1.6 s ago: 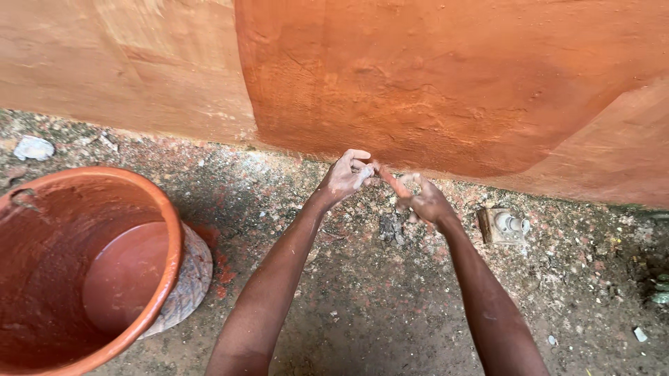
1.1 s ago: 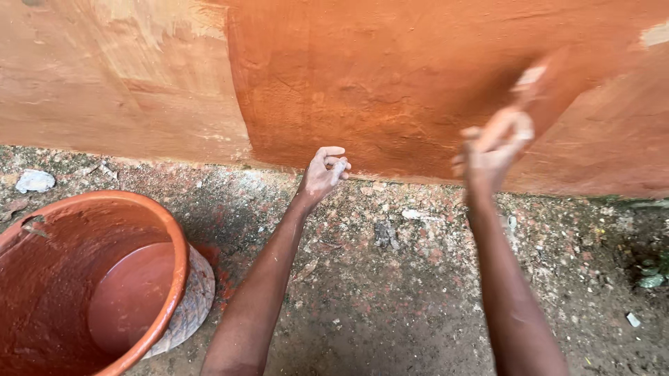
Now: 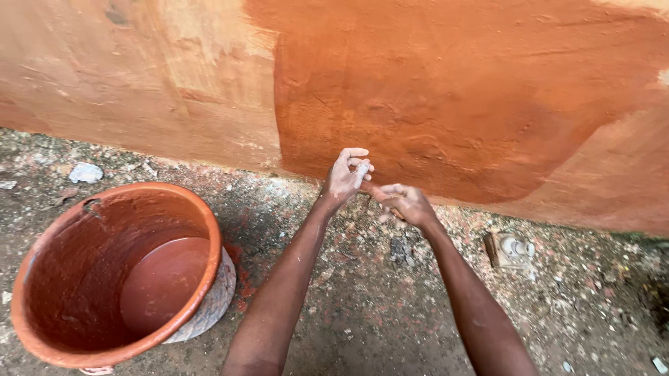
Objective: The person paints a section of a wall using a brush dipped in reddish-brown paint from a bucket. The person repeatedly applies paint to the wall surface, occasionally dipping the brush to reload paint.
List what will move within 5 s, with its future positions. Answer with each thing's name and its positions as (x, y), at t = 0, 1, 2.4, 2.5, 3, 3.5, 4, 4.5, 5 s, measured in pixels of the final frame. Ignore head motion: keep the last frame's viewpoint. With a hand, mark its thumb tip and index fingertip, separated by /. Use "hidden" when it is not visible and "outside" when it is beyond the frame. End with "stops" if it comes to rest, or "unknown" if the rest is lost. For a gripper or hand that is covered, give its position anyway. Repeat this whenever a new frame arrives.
paint-covered wide brush: (369, 188) (385, 128) (348, 197) (359, 157) (359, 144) (573, 143) (517, 125) (411, 125) (555, 108)
left hand: (364, 164)/(363, 154) (311, 151)/(307, 144) (321, 176)/(311, 173) (316, 175)/(308, 172) (332, 167)/(322, 163) (372, 163)/(367, 152) (415, 161)/(407, 149) (386, 145)/(377, 134) (323, 118)/(317, 112)
right hand: (386, 191)/(385, 182) (383, 155)/(392, 141) (349, 207)/(365, 201) (362, 184)/(376, 178) (378, 179)/(380, 157) (562, 177)/(572, 166) (534, 167)/(533, 149) (446, 159)/(439, 150) (528, 133)/(539, 126)

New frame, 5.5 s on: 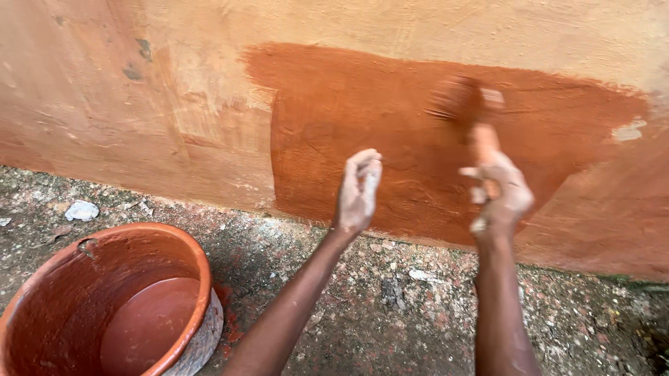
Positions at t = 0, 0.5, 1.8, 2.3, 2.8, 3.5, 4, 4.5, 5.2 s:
paint-covered wide brush: (478, 123) (404, 124) (371, 117) (274, 90) (251, 81) (272, 104) (270, 90) (271, 93) (266, 87)
left hand: (376, 166)/(371, 153) (409, 173)/(387, 144) (349, 152)/(342, 131) (262, 151)/(252, 118) (255, 172)/(228, 120) (206, 133)/(194, 116) (171, 118)/(162, 105) (160, 117)/(150, 103) (146, 115)/(139, 102)
right hand: (486, 169)/(488, 154) (403, 165)/(408, 147) (360, 189)/(359, 174) (309, 206)/(316, 193) (267, 125)/(267, 111) (269, 146)/(287, 124) (265, 133)/(281, 109) (264, 131)/(283, 108) (270, 127)/(283, 105)

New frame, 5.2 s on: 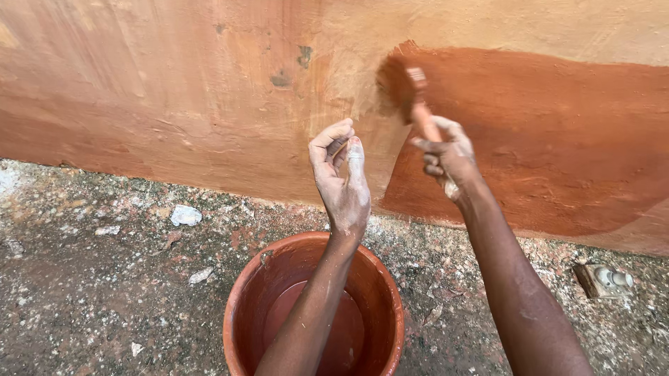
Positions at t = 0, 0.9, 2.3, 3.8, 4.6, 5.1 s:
paint-covered wide brush: (416, 101) (429, 101) (389, 155) (329, 302) (339, 301) (413, 274)
left hand: (358, 144)/(345, 130) (359, 146)/(349, 134) (323, 137)/(312, 124) (337, 229)/(335, 229) (346, 226)/(342, 214) (351, 229)/(350, 220)
right hand: (421, 143)/(429, 119) (427, 142)/(438, 121) (402, 194)/(407, 178) (329, 296)/(337, 278) (362, 279)/(363, 279) (454, 243)/(449, 252)

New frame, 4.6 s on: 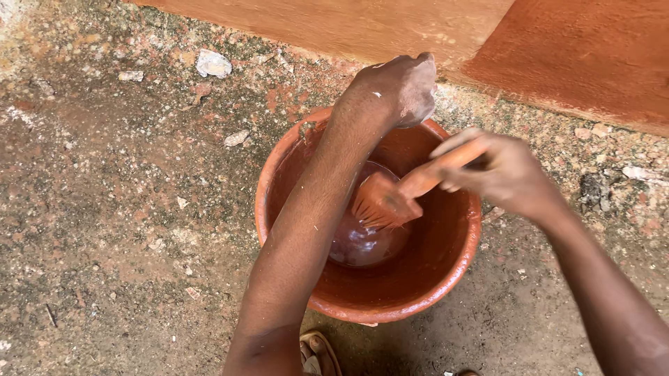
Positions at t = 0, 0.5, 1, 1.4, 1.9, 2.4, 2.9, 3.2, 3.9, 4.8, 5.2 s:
paint-covered wide brush: (405, 190) (496, 165) (576, 154) (496, 156) (487, 176) (606, 140) outside outside outside outside outside
orange paint bucket with handle: (368, 216) (368, 216) (368, 216) (368, 216) (363, 223) (409, 239) (566, 276) outside outside (630, 199) (630, 199)
left hand: (419, 96)/(414, 80) (426, 100)/(424, 89) (322, 84)/(316, 82) (246, 129)/(274, 154) (315, 113)/(311, 143) (543, 66)/(496, 68) outside outside outside (482, 13)/outside outside
right hand: (440, 167)/(438, 167) (575, 127)/(558, 139) outside/(668, 142) (584, 122)/(576, 136) (569, 146)/(557, 157) outside outside outside outside (598, 3)/outside outside

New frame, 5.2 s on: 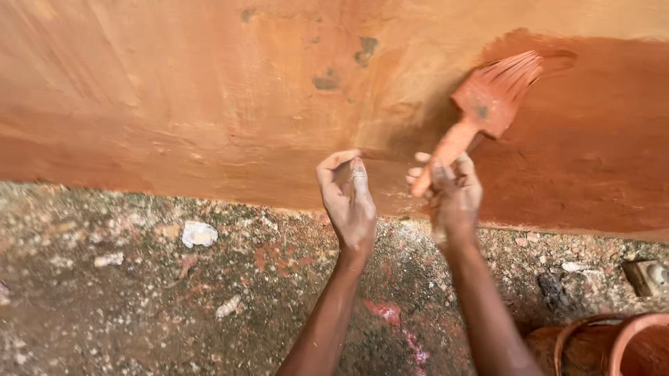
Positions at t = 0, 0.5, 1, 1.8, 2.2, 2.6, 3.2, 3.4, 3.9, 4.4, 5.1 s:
paint-covered wide brush: (473, 120) (424, 104) (435, 104) (394, 157) (379, 183) (374, 205) (401, 223) (427, 230) (439, 225) (432, 217) (396, 215)
left hand: (365, 161)/(353, 147) (419, 156)/(400, 130) (435, 158)/(418, 141) (394, 206)/(386, 192) (381, 226)/(372, 214) (374, 237)/(376, 238) (381, 241)/(376, 239) (375, 235)/(368, 232) (364, 224)/(355, 218) (350, 217)/(341, 213) (348, 189)/(356, 198)
right hand: (439, 159)/(440, 148) (411, 164)/(425, 131) (435, 162)/(444, 127) (391, 211)/(401, 191) (383, 235)/(392, 223) (378, 250)/(388, 235) (401, 251)/(405, 243) (409, 246)/(431, 249) (419, 237)/(444, 238) (407, 239)/(435, 234) (394, 244)/(410, 228)

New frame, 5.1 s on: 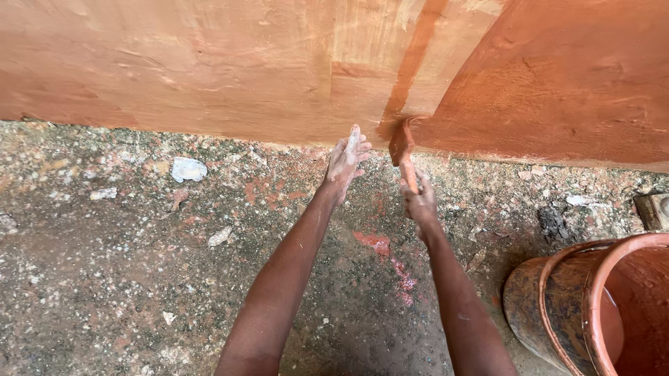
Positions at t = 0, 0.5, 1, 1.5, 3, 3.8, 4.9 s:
paint-covered wide brush: (403, 157) (402, 151) (404, 146) (405, 138) (463, 122) (450, 107) (463, 89)
left hand: (355, 128)/(363, 140) (356, 122)/(366, 135) (359, 119)/(371, 134) (357, 117)/(371, 132) (348, 106)/(369, 122) (350, 100)/(369, 116) (349, 98)/(369, 113)
right hand: (403, 186)/(418, 170) (406, 183)/(417, 162) (409, 180)/(420, 162) (411, 174)/(424, 155) (439, 159)/(464, 144) (437, 145)/(460, 128) (442, 131)/(471, 116)

